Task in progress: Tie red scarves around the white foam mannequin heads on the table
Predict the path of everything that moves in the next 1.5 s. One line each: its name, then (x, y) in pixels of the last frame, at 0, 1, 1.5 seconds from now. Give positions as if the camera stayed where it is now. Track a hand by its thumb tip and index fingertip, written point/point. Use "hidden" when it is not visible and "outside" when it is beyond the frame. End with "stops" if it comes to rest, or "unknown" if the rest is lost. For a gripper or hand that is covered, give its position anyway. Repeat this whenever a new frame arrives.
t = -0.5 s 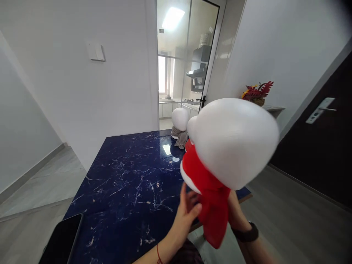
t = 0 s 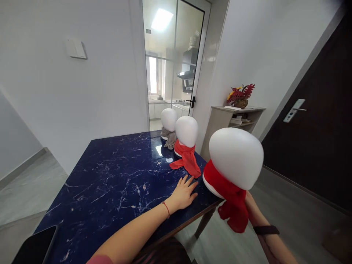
white foam mannequin head with red scarf: (233, 167) (213, 157) (205, 152)
left hand: (198, 195)/(199, 182) (186, 187)/(185, 179) (169, 194)/(172, 188)

